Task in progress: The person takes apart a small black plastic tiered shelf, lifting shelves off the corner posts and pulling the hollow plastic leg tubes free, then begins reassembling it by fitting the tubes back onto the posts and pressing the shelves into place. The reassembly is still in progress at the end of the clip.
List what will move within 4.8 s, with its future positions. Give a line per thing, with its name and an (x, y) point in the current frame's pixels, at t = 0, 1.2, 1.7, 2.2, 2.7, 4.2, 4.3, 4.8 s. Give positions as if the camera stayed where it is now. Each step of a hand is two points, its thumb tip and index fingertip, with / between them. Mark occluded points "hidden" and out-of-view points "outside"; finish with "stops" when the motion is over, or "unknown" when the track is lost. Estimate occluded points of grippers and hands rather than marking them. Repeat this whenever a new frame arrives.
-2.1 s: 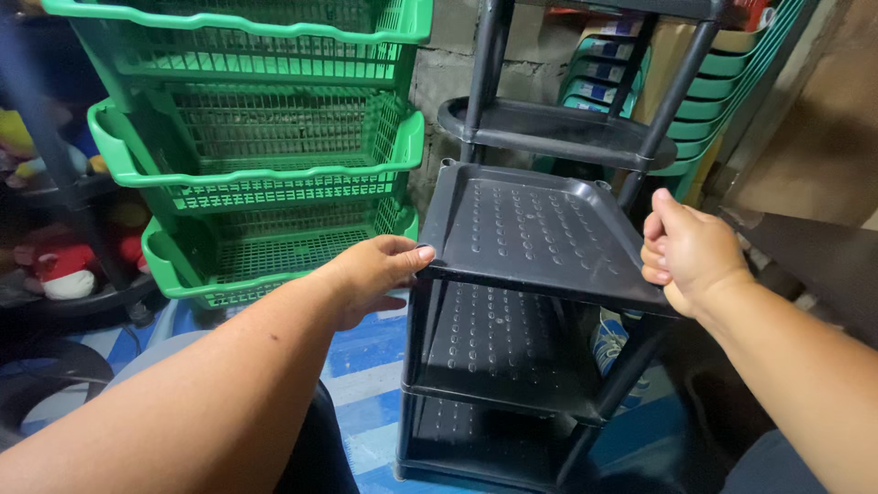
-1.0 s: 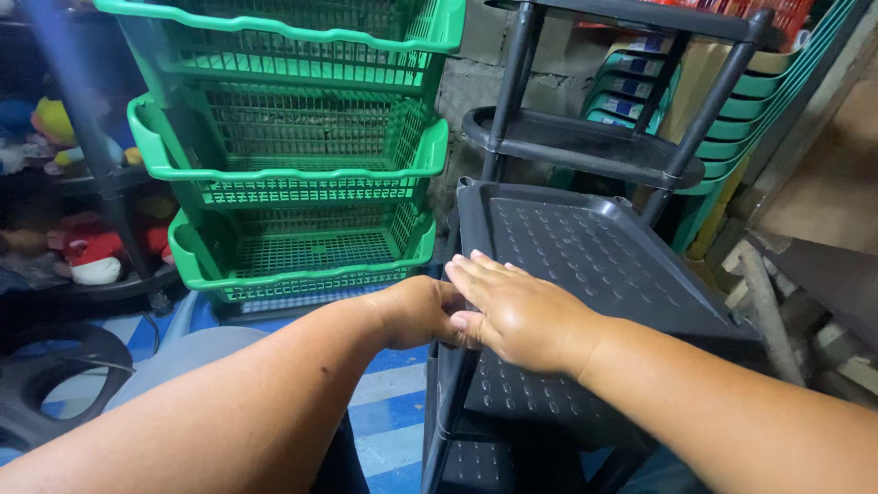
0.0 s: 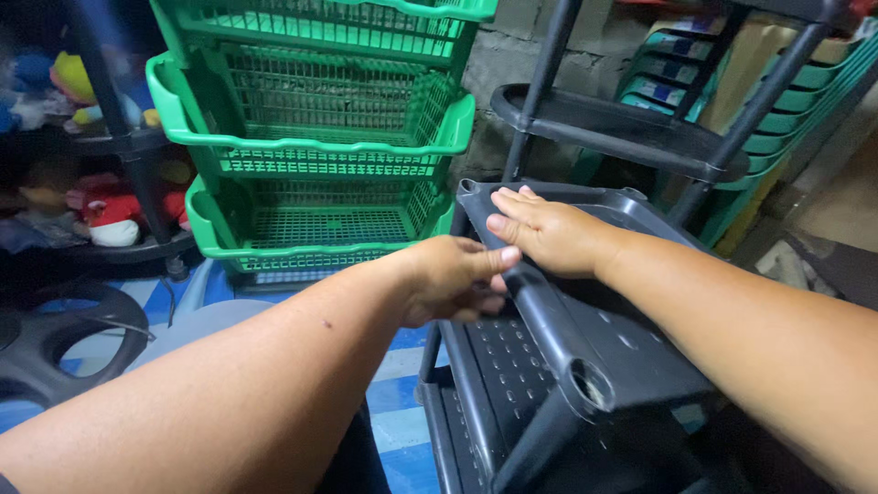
small black plastic tiered shelf: (590, 350) (580, 333) (562, 335) (533, 328) (522, 326) stops
left hand: (516, 253)/(505, 268) (513, 267)/(505, 287) (458, 214)/(462, 223) (421, 210)/(393, 202) (428, 226)/(369, 221) (424, 219)/(385, 218) stops
right hand: (495, 226)/(496, 198) (505, 179)/(510, 159) (631, 236)/(621, 255) (677, 255)/(664, 264) (682, 298)/(678, 289) (736, 170)/(766, 140) (651, 240)/(656, 223) (650, 248)/(663, 220)

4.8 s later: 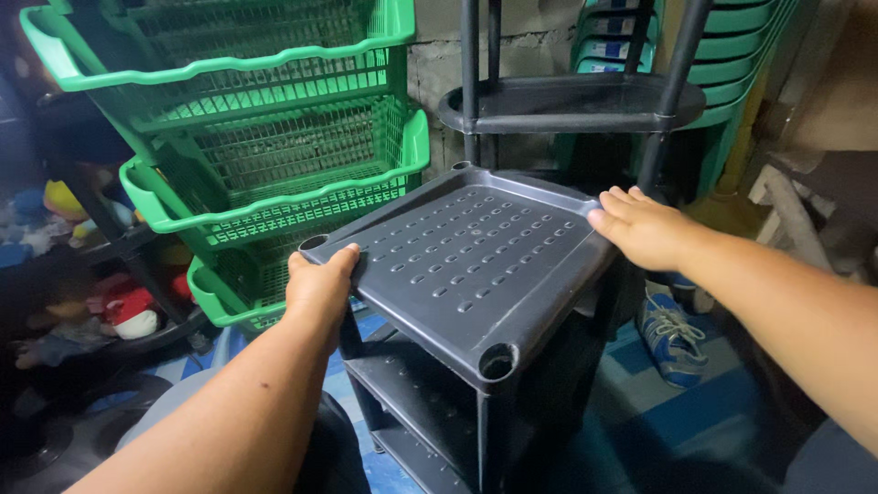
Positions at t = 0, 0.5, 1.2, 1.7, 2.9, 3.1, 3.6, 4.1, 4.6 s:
small black plastic tiered shelf: (469, 322) (474, 327) (527, 332) (530, 337) (541, 327) (541, 325) (540, 324) (524, 325) (517, 333)
left hand: (356, 250)/(325, 253) (336, 246)/(310, 255) (414, 269)/(395, 263) (416, 269)/(399, 266) (418, 278)/(399, 264) (419, 284)/(400, 268) (407, 270)/(403, 269) (388, 251)/(418, 279) (399, 256)/(421, 282)
right hand: (588, 219)/(601, 188) (593, 245)/(588, 256) (616, 278)/(636, 263) (652, 313)/(666, 314) (506, 197)/(535, 218) (476, 197)/(509, 220) (439, 211)/(466, 221) (431, 378)/(413, 303) (577, 327)/(563, 249)

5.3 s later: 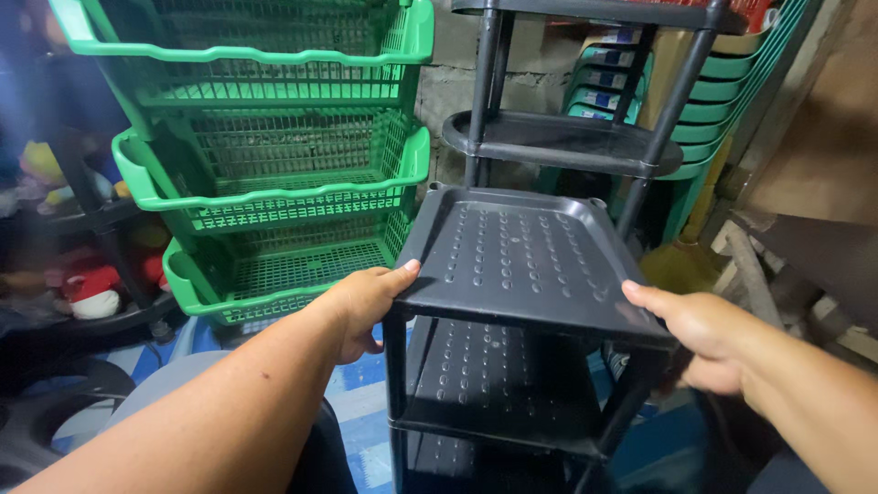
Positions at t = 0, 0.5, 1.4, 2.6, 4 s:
small black plastic tiered shelf: (519, 329) (501, 321) (502, 317) (509, 325) (506, 330)
right hand: (627, 288)/(607, 322) (596, 255)/(583, 280) (470, 406)/(496, 355) (527, 461)/(490, 413) (644, 285)/(628, 295)

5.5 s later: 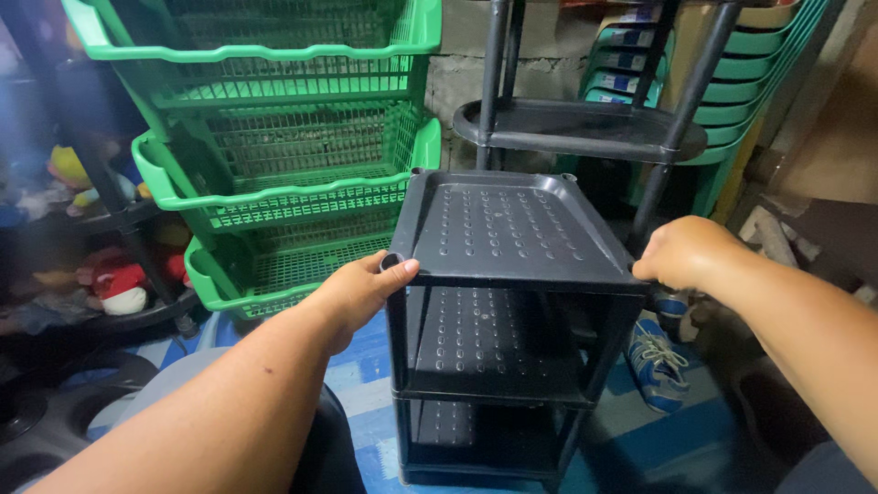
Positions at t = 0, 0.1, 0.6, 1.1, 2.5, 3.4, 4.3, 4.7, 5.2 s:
left hand: (415, 263)/(394, 257) (416, 262)/(391, 257) (405, 253)/(409, 262) (396, 263)/(387, 239) (405, 252)/(404, 268) (415, 270)/(410, 295) (414, 263)/(425, 294) (425, 261)/(392, 255) (428, 269)/(389, 249)
right hand: (639, 276)/(651, 275) (637, 273)/(649, 270) (661, 265)/(651, 270) (644, 264)/(647, 270) (611, 271)/(642, 226) (422, 420)/(426, 366) (509, 439)/(501, 427) (573, 310)/(574, 304) (587, 323)/(604, 251)

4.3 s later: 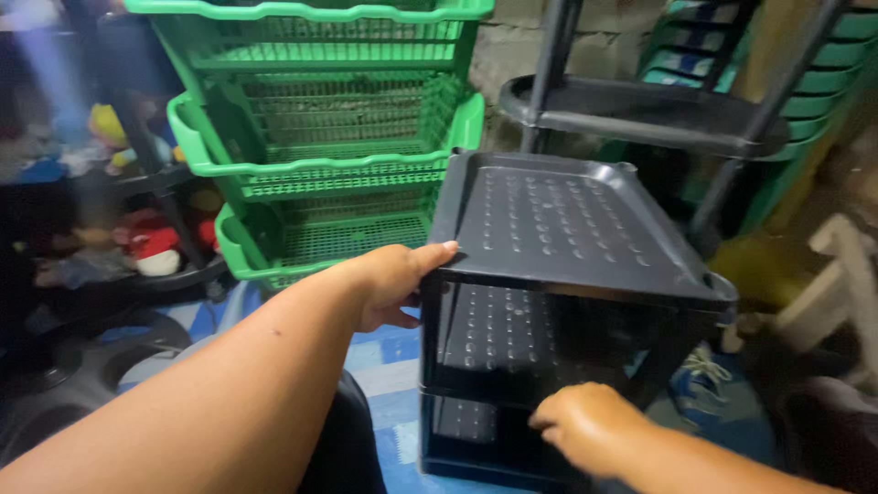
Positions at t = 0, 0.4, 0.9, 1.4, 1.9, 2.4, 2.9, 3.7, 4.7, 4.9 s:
small black plastic tiered shelf: (556, 305) (556, 309) (552, 306) (572, 285) stops
black plastic leg tube: hidden hidden hidden hidden hidden outside outside outside (728, 202) (712, 216)
black plastic leg tube: hidden hidden hidden hidden hidden outside outside outside (749, 248) (725, 253)
left hand: (454, 247)/(460, 280) (465, 246)/(428, 237) (469, 255)/(425, 229) (483, 246)/(456, 184) (766, 416)/(804, 358) outside outside outside (764, 190)/(757, 213) (745, 207)/(731, 226)
right hand: (540, 439)/(531, 424) (634, 314)/(632, 306) (640, 326)/(665, 248) (744, 370)/(773, 286) outside outside outside outside (757, 244)/(729, 218) (717, 234)/(695, 236)

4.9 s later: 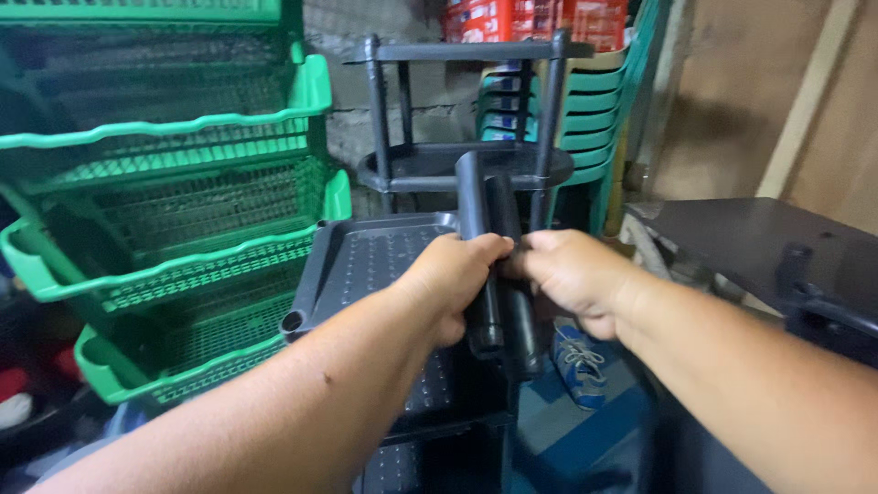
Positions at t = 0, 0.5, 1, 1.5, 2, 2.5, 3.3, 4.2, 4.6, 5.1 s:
black plastic leg tube: (479, 254) (309, 239) (308, 280) (343, 261) (381, 301) stops
black plastic leg tube: (514, 274) (526, 277) (525, 295) (554, 279) (536, 229) (523, 170) (503, 173) (497, 177) (494, 178) (502, 176)
left hand: (509, 241)/(512, 254) (327, 229)/(321, 255) (333, 259)/(338, 287) (373, 248)/(351, 275) (418, 281)/(401, 286) (359, 280)/(327, 257) (358, 283)/(325, 271) stops
right hand: (507, 262)/(498, 266) (499, 252)/(503, 275) (497, 269)/(498, 292) (528, 258)/(537, 275) (513, 206)/(513, 220) (505, 158)/(510, 156) (487, 164)/(498, 155) (481, 149)/(487, 158) (475, 154)/(480, 162) (486, 146)/(490, 153)

